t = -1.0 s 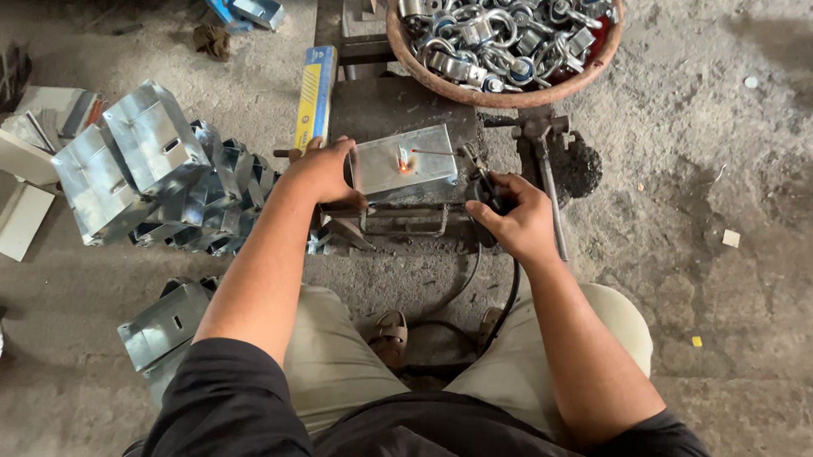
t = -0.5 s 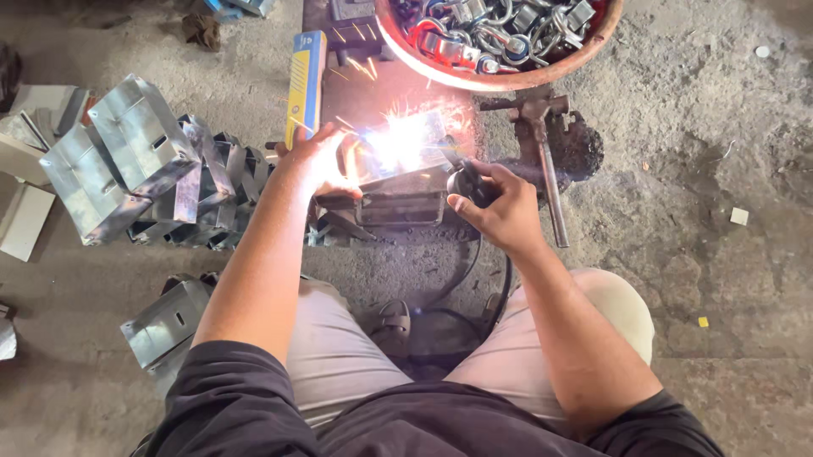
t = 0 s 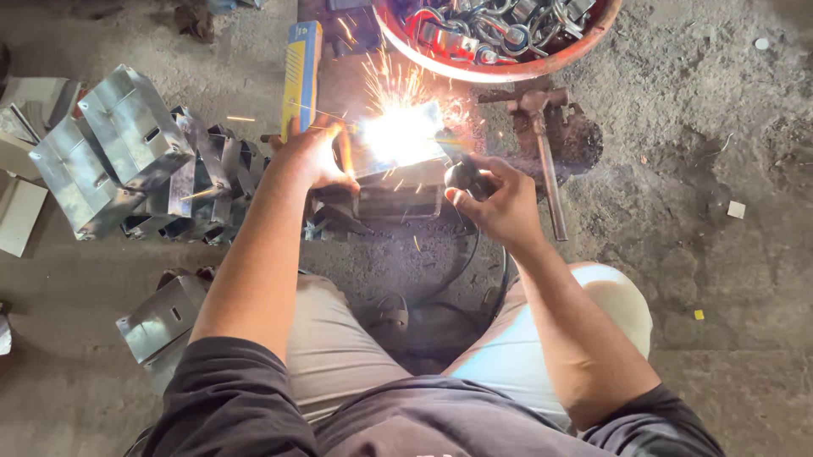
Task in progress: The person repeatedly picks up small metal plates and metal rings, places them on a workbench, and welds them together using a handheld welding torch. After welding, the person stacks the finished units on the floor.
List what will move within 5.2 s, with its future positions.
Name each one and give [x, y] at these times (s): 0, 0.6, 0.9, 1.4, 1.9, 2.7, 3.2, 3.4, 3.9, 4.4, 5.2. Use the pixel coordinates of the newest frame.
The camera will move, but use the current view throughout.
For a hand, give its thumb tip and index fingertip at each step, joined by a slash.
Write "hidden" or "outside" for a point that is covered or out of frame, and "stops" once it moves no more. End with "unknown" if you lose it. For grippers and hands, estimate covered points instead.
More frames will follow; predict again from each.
black handheld welding torch with cable: [465, 175] [465, 172] [465, 171] [461, 184] [383, 210] [379, 204] [376, 203] [378, 205] [379, 204] [510, 188] [694, 384]
left hand: [353, 197]/[340, 126] [354, 196]/[338, 122] [354, 192]/[334, 113] [448, 299]/[442, 268] [441, 300]/[447, 268] [447, 298]/[447, 277] [447, 298]/[444, 272] [447, 296]/[448, 276] [448, 300]/[442, 282] [420, 252]/[420, 231] unknown
right hand: [451, 193]/[465, 160] [451, 190]/[466, 159] [453, 187]/[468, 161] [462, 205]/[472, 163] [386, 235]/[382, 206] [382, 228]/[378, 199] [380, 228]/[375, 200] [382, 228]/[379, 199] [383, 227]/[380, 197] [510, 189]/[517, 166] [723, 375]/[679, 385]

